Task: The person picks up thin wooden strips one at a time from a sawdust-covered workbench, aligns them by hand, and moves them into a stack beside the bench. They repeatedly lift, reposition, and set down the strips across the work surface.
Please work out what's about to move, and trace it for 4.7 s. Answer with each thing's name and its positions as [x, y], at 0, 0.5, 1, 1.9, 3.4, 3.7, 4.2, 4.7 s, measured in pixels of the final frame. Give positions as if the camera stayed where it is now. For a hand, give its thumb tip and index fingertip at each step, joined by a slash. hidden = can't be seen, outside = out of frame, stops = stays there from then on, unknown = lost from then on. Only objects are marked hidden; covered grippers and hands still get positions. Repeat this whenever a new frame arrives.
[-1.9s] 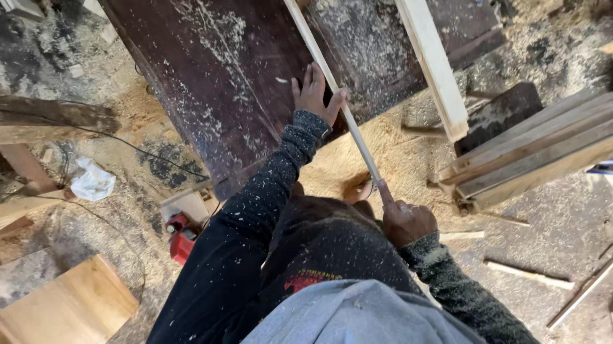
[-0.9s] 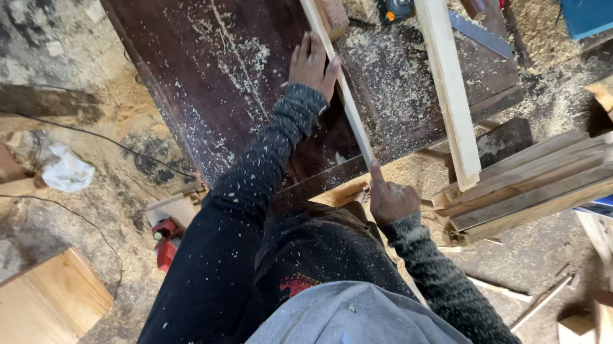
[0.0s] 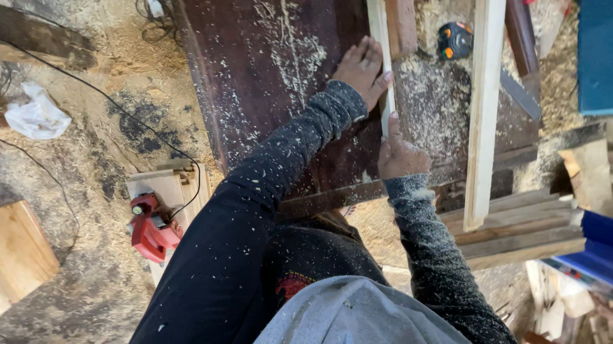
pale wooden strip: [381, 48] [377, 5] [404, 185] [382, 136] [376, 39] [373, 14] outside [394, 183]
left hand: [390, 73]/[375, 41] [393, 60]/[383, 34] [407, 189]/[433, 187] [397, 162]/[374, 120] [388, 78]/[365, 44] [386, 70]/[369, 42] [371, 42]/[375, 37] [385, 183]/[377, 173]
right hand: [386, 142]/[397, 110] [387, 80]/[385, 73] [424, 298]/[435, 274] [386, 268]/[394, 242] [381, 164]/[390, 129] [380, 132]/[389, 95] [376, 55]/[380, 57] [405, 288]/[417, 270]

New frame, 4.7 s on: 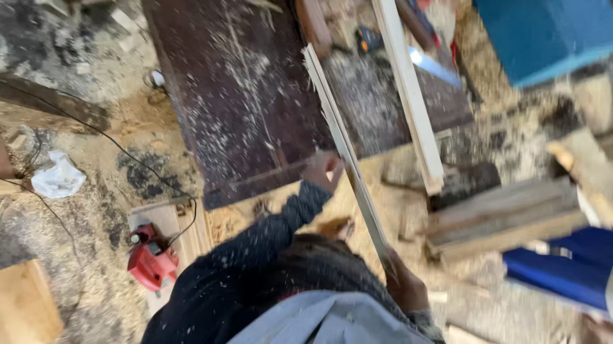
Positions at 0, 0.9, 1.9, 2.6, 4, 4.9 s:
pale wooden strip: [349, 161] [371, 87] [409, 95] stops
thin wooden offcut: hidden [291, 109] outside outside hidden hidden
pale wooden strip: hidden hidden hidden [475, 257] [538, 243] [333, 141]
left hand: [344, 165]/[338, 160] [330, 165]/[324, 140] [369, 220]/[373, 202] [348, 214]/[345, 199] [344, 204]/[341, 189] [338, 135]/[315, 111]
right hand: [388, 268]/[393, 244] [412, 181]/[413, 174] outside [431, 242]/[444, 255] [503, 248]/[499, 241] [358, 250]/[366, 218]

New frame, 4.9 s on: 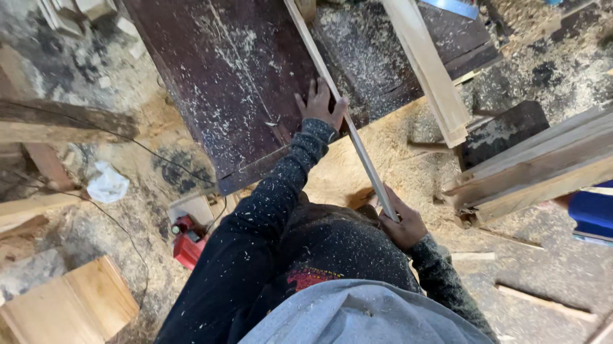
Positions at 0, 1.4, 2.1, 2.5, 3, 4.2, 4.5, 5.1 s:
pale wooden strip: [340, 105] [323, 64] [321, 47] [309, 21] [301, 4] [523, 130] [349, 92] [344, 96]
left hand: [345, 98]/[317, 76] [323, 47]/[300, 26] [324, 38]/[304, 20] [323, 34]/[306, 16] [323, 33]/[307, 17] [470, 143]/[479, 99] [354, 72]/[346, 59] [368, 122]/[334, 83]
right hand: [382, 216]/[386, 182] [365, 159]/[374, 130] [363, 147]/[365, 117] [345, 107]/[348, 77] [331, 73]/[331, 41] [462, 224]/[512, 197] [398, 207]/[407, 187] [392, 226]/[395, 196]

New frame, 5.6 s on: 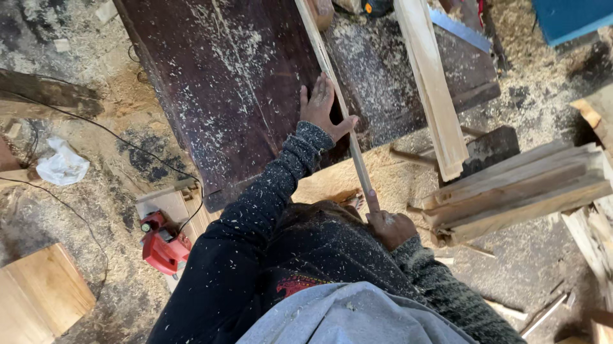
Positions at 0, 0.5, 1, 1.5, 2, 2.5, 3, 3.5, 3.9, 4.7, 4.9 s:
pale wooden strip: [335, 91] [321, 50] [310, 27] outside [335, 93] [361, 158] [373, 151] [451, 118] [468, 110] stops
thin wooden offcut: hidden hidden hidden hidden hidden hidden [316, 139] [247, 197] [259, 189] [468, 232] [492, 326]
left hand: [356, 119]/[326, 76] [342, 68]/[311, 34] [340, 58]/[312, 29] [325, 35]/[307, 12] [330, 79]/[316, 63] [366, 190]/[360, 181] [366, 220]/[367, 221] [327, 207]/[329, 204] [318, 206]/[324, 207] [452, 242]/[447, 233] [427, 241]/[419, 233]
right hand: [368, 219]/[371, 195] [357, 170]/[361, 142] [344, 123]/[346, 93] [320, 47]/[322, 36] [384, 216]/[387, 191] [402, 260]/[399, 262] [420, 258]/[415, 258] [467, 139]/[464, 142] [469, 140]/[473, 135] [424, 307]/[418, 300] [465, 343]/[472, 342]

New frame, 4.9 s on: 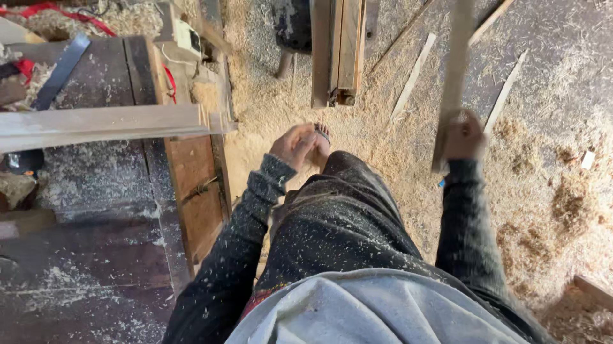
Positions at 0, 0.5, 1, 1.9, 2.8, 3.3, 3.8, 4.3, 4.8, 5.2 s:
thin wooden offcut: [455, 75] [448, 19] stops
tan wooden strip: hidden [348, 10] [339, 30] [167, 226] [183, 189] [160, 190] [132, 193] [120, 193] [114, 196] [109, 193]
left hand: [312, 137]/[311, 131] [249, 190]/[248, 186] [252, 188]/[250, 181] [152, 236]/[121, 241] [160, 192]/[138, 195] [134, 191]/[113, 197] [116, 195]/[95, 200] [95, 193]/[73, 197] [89, 191]/[67, 196] [78, 195]/[56, 194]
right hand: [459, 119]/[463, 106] [324, 57]/[343, 25] [349, 74]/[339, 69] [289, 222]/[278, 203] [298, 198]/[283, 184] [267, 200]/[250, 180] [249, 196]/[235, 180] [220, 198]/[216, 177] [234, 200]/[206, 189] [189, 194]/[217, 161]

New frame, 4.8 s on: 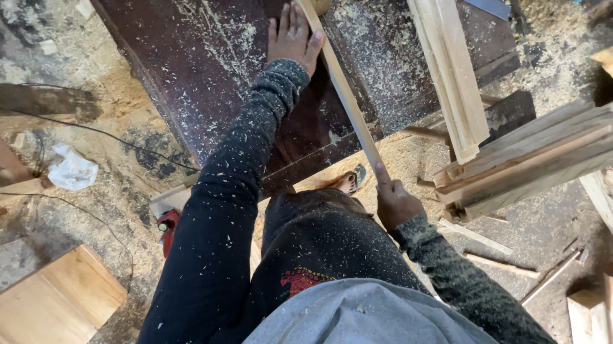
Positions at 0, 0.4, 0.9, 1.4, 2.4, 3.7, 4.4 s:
tan wooden strip: [333, 67] [331, 59] [328, 45] [322, 26] [320, 25] [360, 119] [347, 102]
left hand: [321, 34]/[297, 4] [315, 24]/outside [318, 24]/outside [319, 24]/outside [319, 74]/[322, 63] [380, 132]/[341, 101] [364, 111]/[325, 64]
right hand: [379, 187]/[381, 160] [372, 146]/[396, 152] [357, 137]/[359, 101] [340, 102]/[348, 68] [352, 118]/[356, 77] [396, 230]/[412, 202] [382, 209]/[391, 179]

